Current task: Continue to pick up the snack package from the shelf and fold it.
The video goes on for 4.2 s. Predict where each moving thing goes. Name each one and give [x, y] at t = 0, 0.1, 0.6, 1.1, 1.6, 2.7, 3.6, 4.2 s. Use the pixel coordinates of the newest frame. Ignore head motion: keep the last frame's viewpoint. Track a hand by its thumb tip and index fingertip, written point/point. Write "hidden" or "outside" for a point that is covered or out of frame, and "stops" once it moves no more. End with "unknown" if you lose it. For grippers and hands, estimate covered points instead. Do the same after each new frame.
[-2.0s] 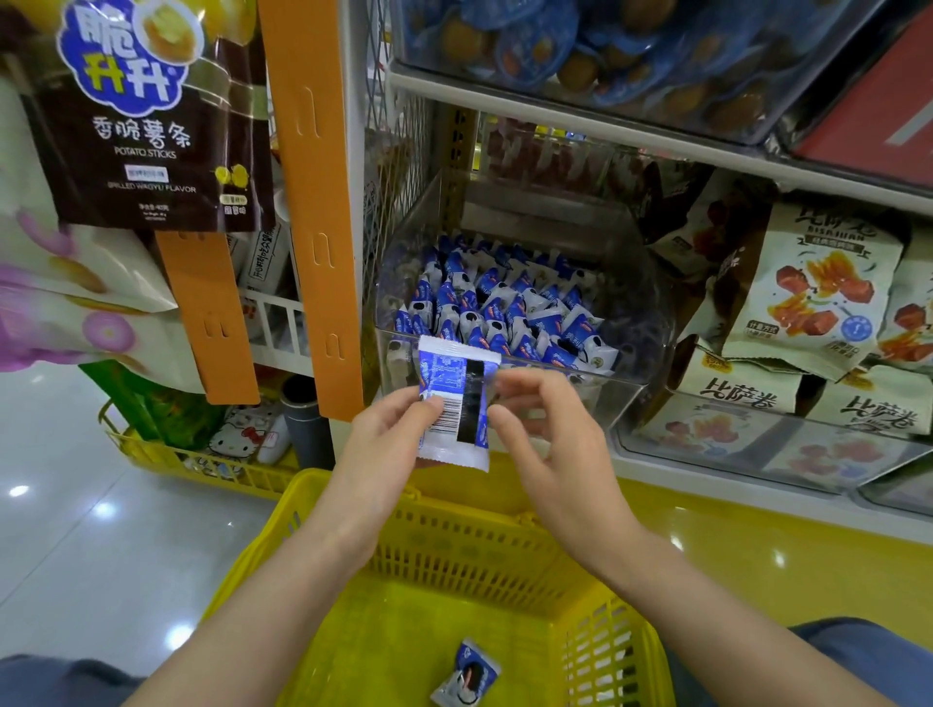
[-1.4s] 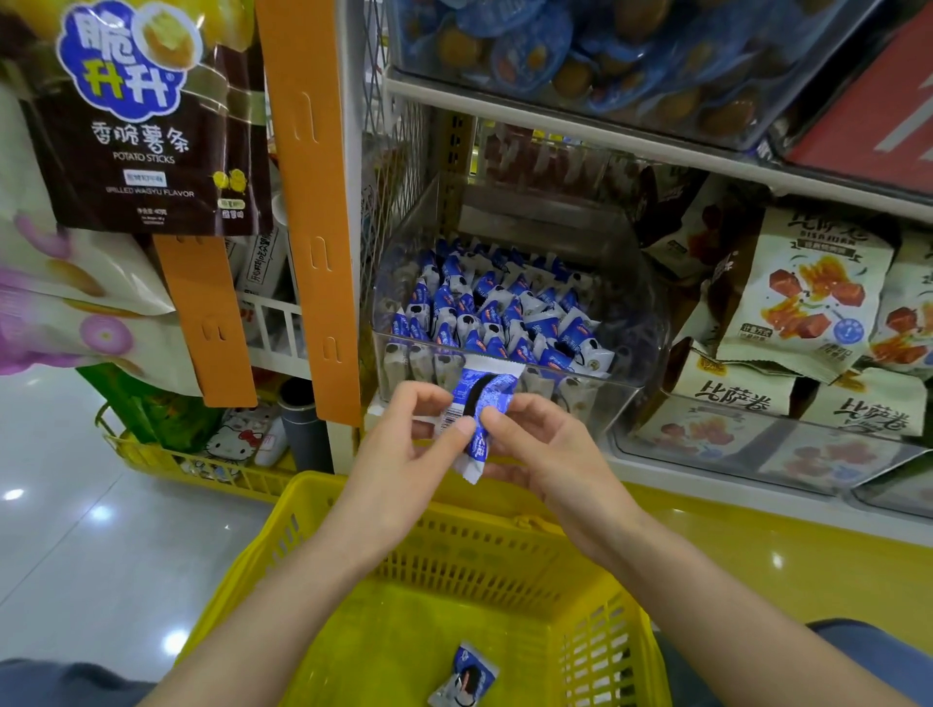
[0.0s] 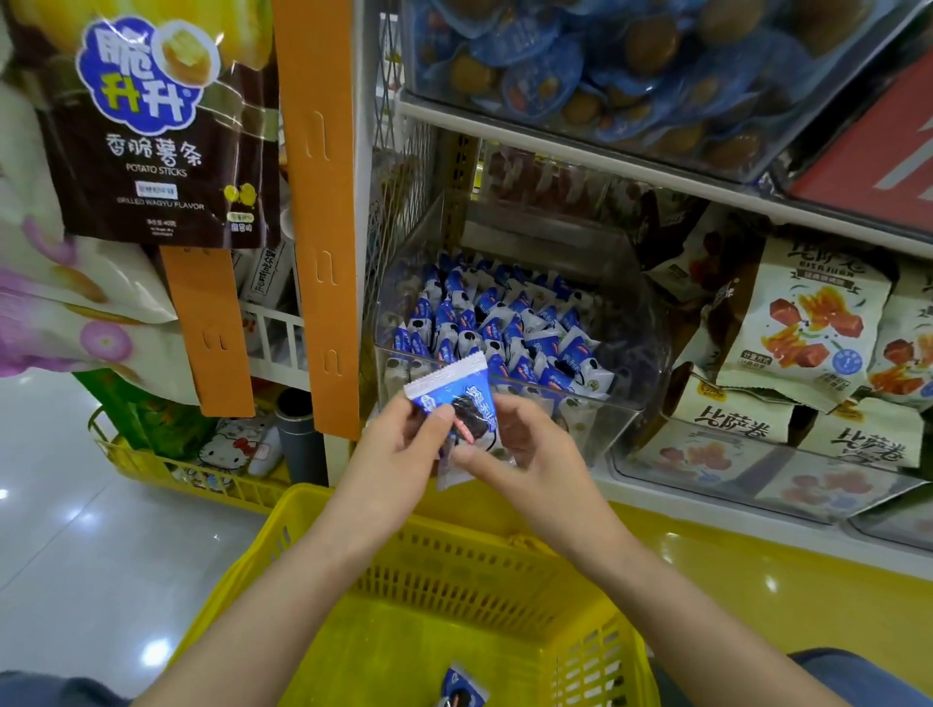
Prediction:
blue and white cookie packet: [459, 415] [466, 416] [502, 261] [487, 291] hidden hidden hidden hidden
blue and white cookie packet: hidden hidden hidden hidden hidden [501, 316] [481, 530] [507, 439]
left hand: [448, 400]/[464, 387] [449, 386]/[470, 388] [458, 355]/[450, 368] [451, 352]/[445, 375] [454, 350]/[448, 374] [448, 355]/[451, 325] [492, 460]/[495, 484] [480, 454]/[474, 440]
right hand: [448, 450]/[467, 402] [472, 426]/[466, 403] [502, 258]/[512, 279] [477, 305]/[497, 304] [471, 293]/[475, 296] [516, 317]/[514, 302] [487, 473]/[492, 485] [547, 438]/[549, 441]

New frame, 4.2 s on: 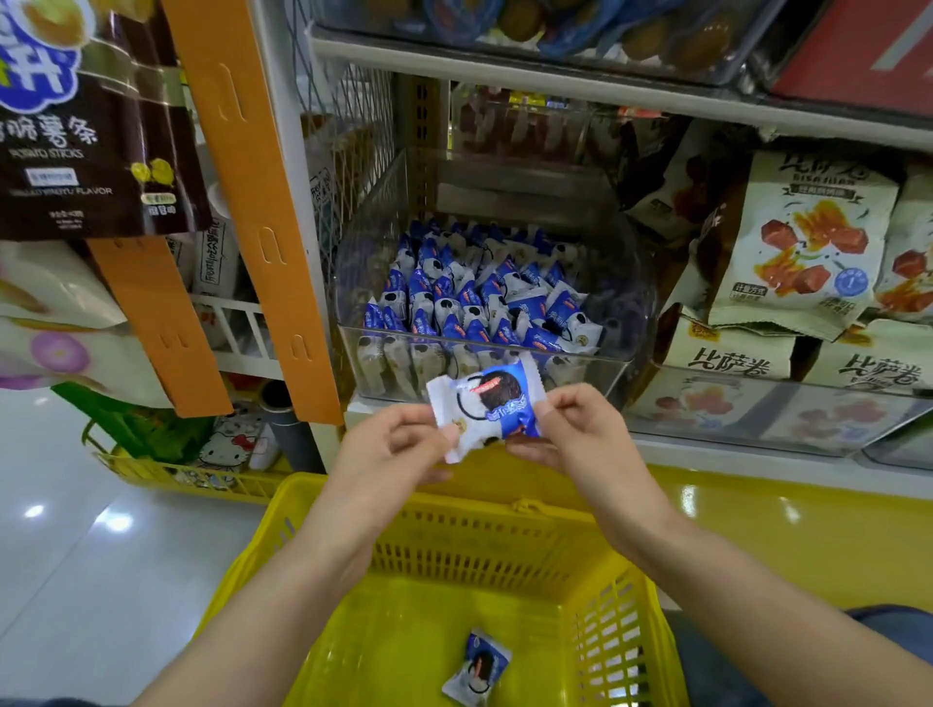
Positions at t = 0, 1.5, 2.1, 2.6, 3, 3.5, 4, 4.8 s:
blue and white cookie packet: [488, 405] [465, 453] [457, 446] [457, 450] [432, 431] [463, 444] [458, 425] [353, 322]
left hand: [459, 424]/[453, 411] [467, 433]/[473, 427] [464, 420]/[470, 406] [478, 439]/[458, 412] [444, 418]/[443, 404] [438, 393]/[462, 400] [442, 393]/[455, 394] [369, 323]/[356, 301]
right hand: [532, 399]/[533, 403] [470, 439]/[468, 421] [470, 437]/[460, 417] [474, 431]/[459, 415] [451, 435]/[446, 397] [473, 406]/[465, 426] [462, 425]/[461, 408] [491, 245]/[486, 228]

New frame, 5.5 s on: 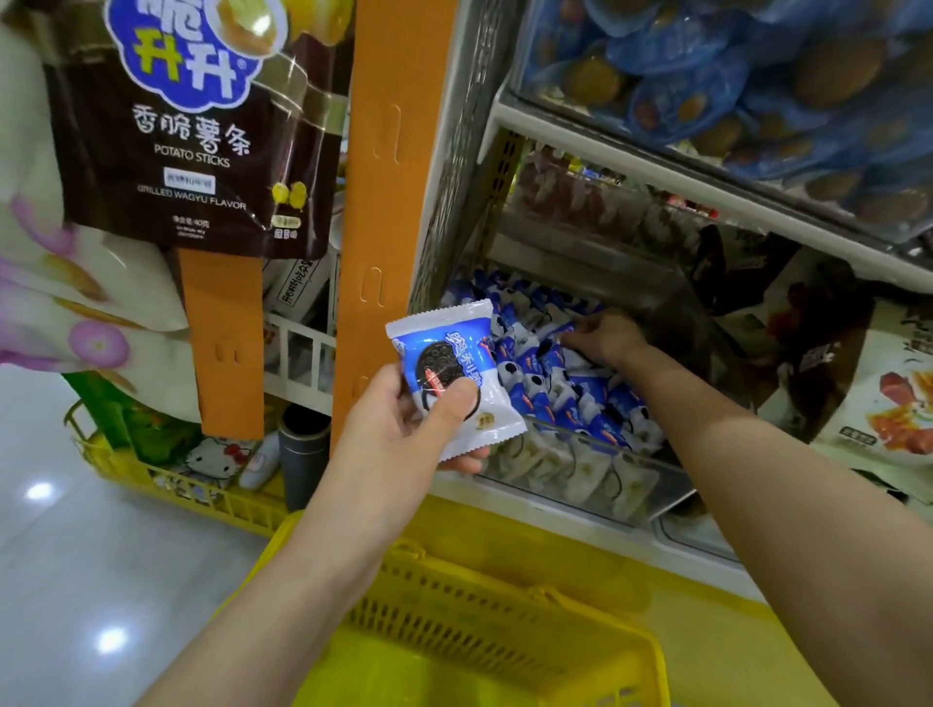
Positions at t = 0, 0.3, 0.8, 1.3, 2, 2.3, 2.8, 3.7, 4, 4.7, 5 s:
blue and white cookie packet: [455, 379] [468, 395] [551, 485] [560, 507] [546, 305] [556, 310] [549, 326] hidden hidden hidden hidden
blue and white cookie packet: hidden [583, 281] [628, 449] [496, 481] [478, 419] [480, 405] [488, 415] [531, 496] [526, 545] [540, 489] [548, 571]
left hand: [471, 380]/[470, 365] [465, 395]/[474, 367] [539, 494]/[537, 485] [554, 497]/[543, 464] [483, 396]/[478, 378] [486, 382]/[482, 359] [495, 389]/[494, 374] [541, 472]/[542, 439] [529, 469]/[550, 484] [500, 449]/[521, 462] [549, 499]/[559, 524]
right hand: [559, 336]/[573, 346] [588, 268]/[596, 272] [579, 452]/[596, 442] [554, 518]/[549, 480] [551, 302]/[560, 317] [558, 307]/[567, 296] [545, 331]/[551, 313] [546, 444]/[542, 445] [543, 492]/[545, 504] [550, 529]/[561, 478] [541, 501]/[544, 499]

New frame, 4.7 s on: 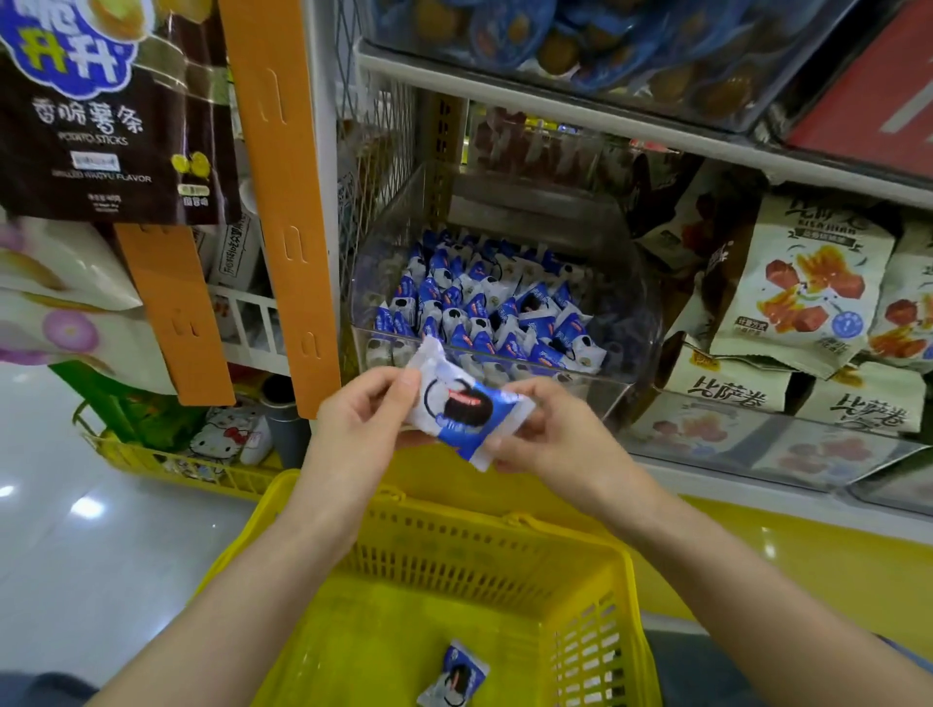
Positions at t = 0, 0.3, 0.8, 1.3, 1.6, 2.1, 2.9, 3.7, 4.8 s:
blue and white cookie packet: [464, 405] [465, 467] [473, 463] [452, 373] [454, 373] [481, 400] [466, 415] [421, 355] [379, 299]
left hand: [418, 372]/[442, 383] [464, 409]/[474, 429] [457, 397]/[467, 414] [415, 350]/[465, 364] [428, 372]/[444, 351] [472, 413]/[463, 384] [446, 397]/[448, 383] [413, 344]/[417, 332] [376, 289]/[376, 276]
right hand: [478, 441]/[487, 397] [454, 410]/[457, 408] [469, 405]/[472, 409] [474, 411]/[464, 409] [491, 373]/[493, 349] [482, 385]/[475, 380] [448, 420]/[457, 401] [458, 337]/[474, 288] [536, 249]/[541, 252]

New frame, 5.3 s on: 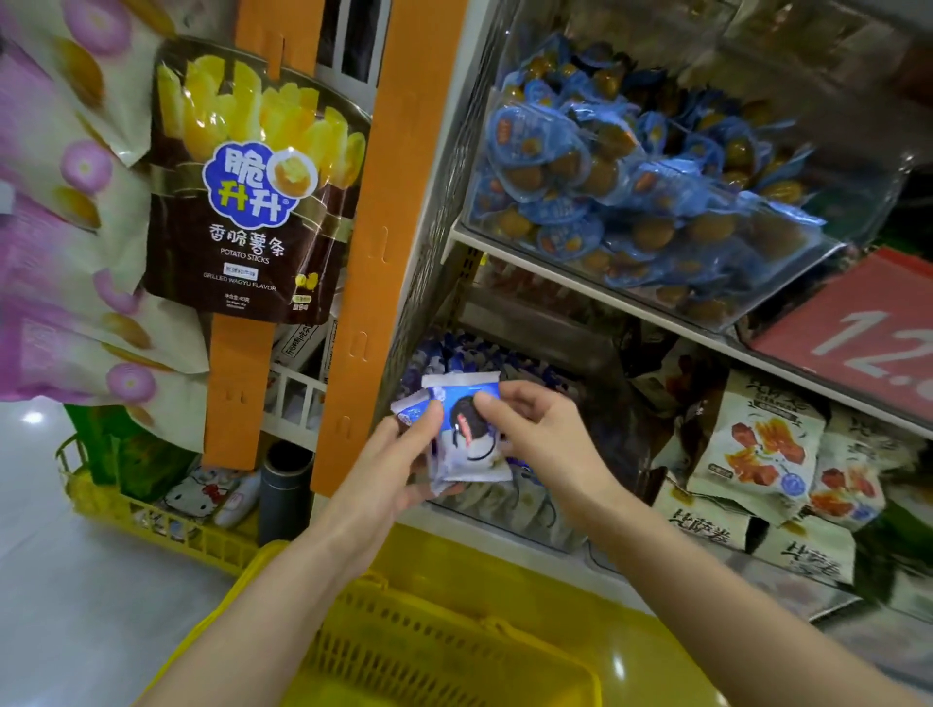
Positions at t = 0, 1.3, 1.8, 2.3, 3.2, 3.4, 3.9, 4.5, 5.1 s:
blue and white cookie packet: [466, 427] [533, 403] hidden hidden hidden hidden hidden hidden hidden
blue and white cookie packet: [414, 413] [437, 439] [444, 435] [469, 501] [495, 507] [481, 496] [481, 560] [478, 568] [511, 474]
left hand: [450, 410]/[458, 409] [453, 421]/[445, 398] [455, 416]/[446, 394] [480, 490]/[477, 455] [496, 518]/[473, 493] [462, 473]/[457, 461] [478, 503]/[491, 511] [479, 502]/[483, 526] [478, 478]/[502, 479]
right hand: [471, 393]/[473, 392] [522, 393]/[532, 395] [522, 357]/[517, 367] [487, 463]/[476, 470] [531, 486]/[533, 492] [505, 514]/[506, 503] [485, 514]/[481, 509] [484, 518]/[485, 530] [530, 479]/[531, 480]

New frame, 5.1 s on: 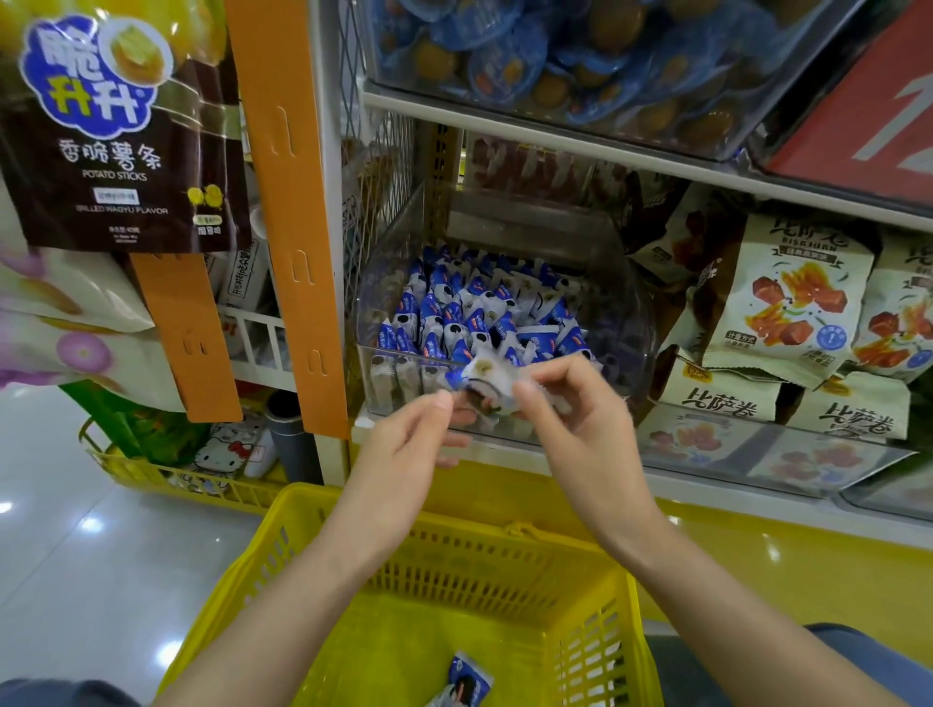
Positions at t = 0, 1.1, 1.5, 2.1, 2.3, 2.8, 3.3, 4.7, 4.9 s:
blue and white cookie packet: [488, 379] [484, 410] [478, 415] [484, 424] [457, 423] [396, 321] [392, 294] [510, 283] [550, 277]
left hand: [451, 389]/[483, 387] [480, 424]/[478, 378] [452, 409]/[472, 384] [490, 420]/[495, 401] [457, 406]/[467, 377] [384, 328]/[392, 313] [376, 298]/[380, 283] [401, 346]/[400, 331] [392, 335]/[392, 320]
right hand: [512, 382]/[512, 382] [480, 414]/[475, 407] [460, 430]/[482, 402] [449, 452]/[488, 378] [449, 451]/[463, 373] [497, 274]/[499, 261] [551, 304]/[557, 305] [498, 263]/[502, 264] [535, 271]/[551, 264]

